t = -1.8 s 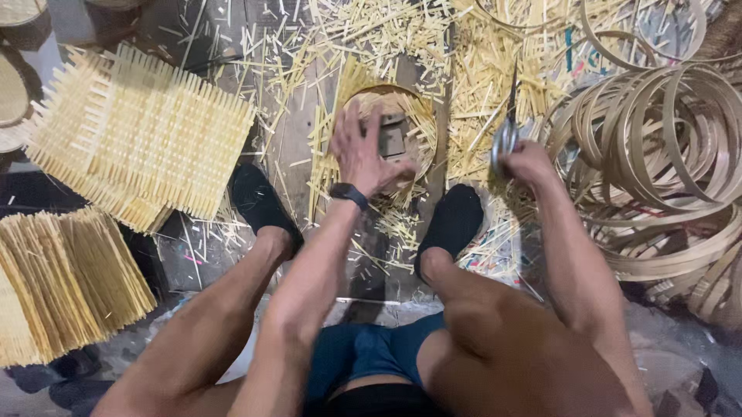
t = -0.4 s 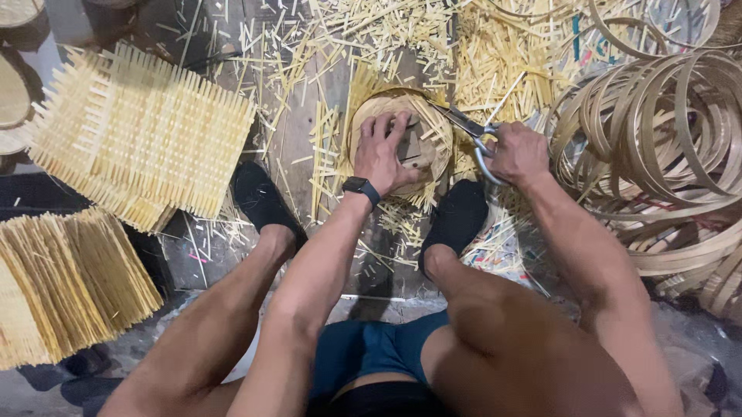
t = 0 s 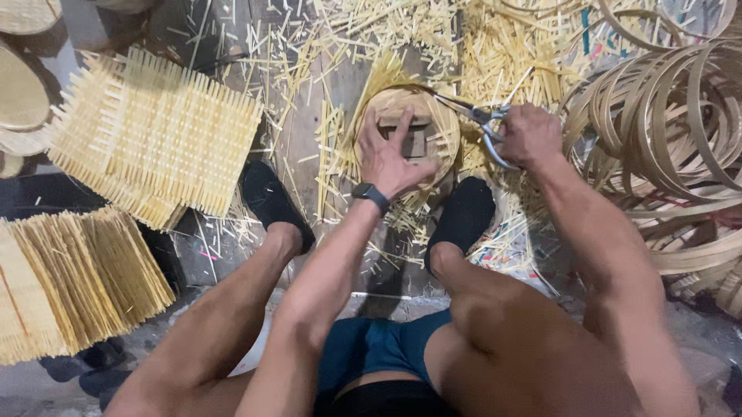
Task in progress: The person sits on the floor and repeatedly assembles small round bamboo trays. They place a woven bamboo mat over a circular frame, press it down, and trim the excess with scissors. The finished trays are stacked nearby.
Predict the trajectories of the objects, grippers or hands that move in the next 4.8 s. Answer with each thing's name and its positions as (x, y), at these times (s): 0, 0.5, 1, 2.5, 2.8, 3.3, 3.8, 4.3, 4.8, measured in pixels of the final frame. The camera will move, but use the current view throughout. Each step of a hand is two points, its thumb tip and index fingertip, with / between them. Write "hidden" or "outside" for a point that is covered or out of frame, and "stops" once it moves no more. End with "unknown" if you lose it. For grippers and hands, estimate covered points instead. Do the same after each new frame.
large metal scissors: (482, 118) (483, 116) (474, 109) (461, 107) (463, 105) (463, 104) (462, 104) (461, 105) (461, 114)
round wooden mold with handle: (409, 134) (406, 134) (408, 139) (396, 143) (405, 134) (414, 142) (408, 145) (409, 147) (401, 148)
round woven bamboo tray: (406, 130) (404, 131) (406, 137) (394, 141) (404, 132) (411, 140) (406, 144) (406, 147) (399, 148)
left hand: (435, 163)/(413, 105) (426, 169)/(416, 108) (417, 181)/(431, 126) (412, 180)/(428, 152) (427, 156)/(373, 114) (415, 174)/(404, 109) (393, 179)/(416, 117) (421, 171)/(380, 113) (409, 185)/(401, 112)
right hand: (500, 136)/(515, 133) (493, 131)/(517, 122) (487, 128)/(512, 112) (489, 120)/(499, 114) (473, 125)/(504, 104) (479, 125)/(505, 104) (476, 118)/(499, 105) (484, 109)/(494, 105) (477, 123)/(502, 119)

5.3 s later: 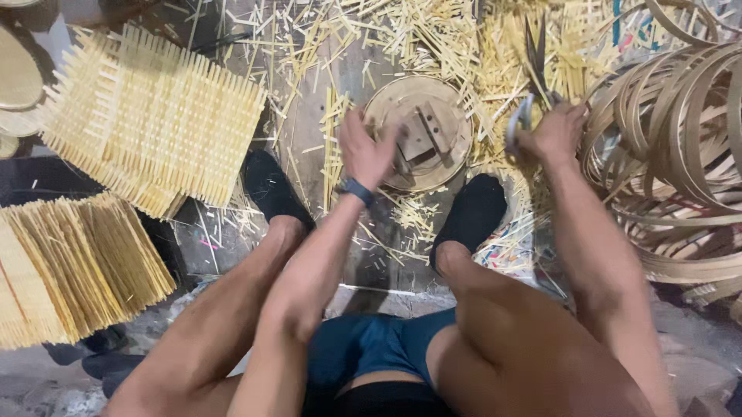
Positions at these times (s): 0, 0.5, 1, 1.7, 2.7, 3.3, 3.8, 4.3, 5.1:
round wooden mold with handle: (419, 132) (419, 132) (419, 132) (419, 132) (414, 121) (455, 124) (446, 146) (503, 139) (393, 124)
round woven bamboo tray: (417, 133) (420, 139) (423, 138) (423, 143) (414, 123) (443, 101) (391, 117) outside hidden
trimmed woven bamboo offcut: (493, 116) (564, 38) hidden hidden outside stops
left hand: (394, 120)/(361, 104) (406, 88)/(403, 82) (415, 84)/(411, 79) (372, 134)/(365, 140) (392, 163)/(394, 161) (437, 115)/(427, 92) (355, 80)/(352, 70) (306, 3)/outside (263, 128)/(232, 99)
right hand: (517, 138)/(563, 105) (529, 71)/(522, 73) (469, 120)/(476, 123) (469, 152)/(476, 153) (448, 160)/(449, 163) (421, 141)/(463, 102) (438, 155)/(457, 101) (519, 162)/(529, 125) (433, 148)/(436, 130)

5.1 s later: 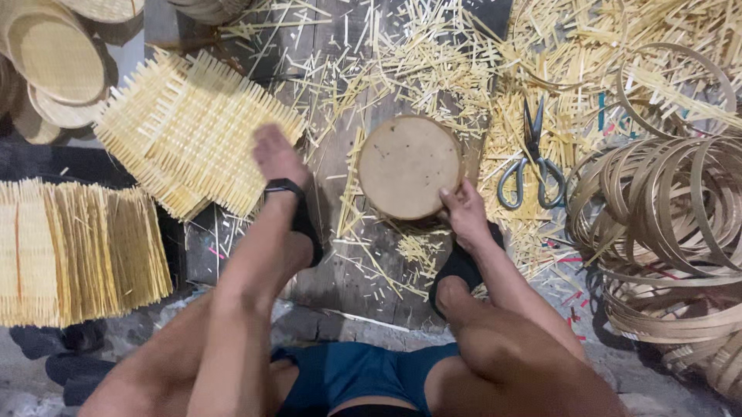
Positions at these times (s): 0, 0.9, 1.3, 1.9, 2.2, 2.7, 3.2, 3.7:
square woven bamboo mat: (215, 133) (267, 76) (420, 161) (416, 158) (406, 158) (417, 156) stops
thin bamboo hoop: (556, 52) (556, 52) (556, 52) (556, 52) (556, 52) (580, 108) (470, 179) (419, 155)
left hand: (291, 154)/(270, 124) (285, 104)/(283, 95) (411, 244)/(420, 226) (365, 165)/(355, 160) (354, 159)/(327, 144) (406, 109)/(417, 105) (393, 134)/(394, 157) (352, 140)/(352, 138)
right hand: (442, 191)/(445, 177) (480, 192)/(467, 192) (464, 174)/(465, 169) (508, 133)/(510, 133) (553, 104)/(558, 85) (558, 110)/(577, 93) (563, 129)/(542, 164) (486, 158)/(498, 144)

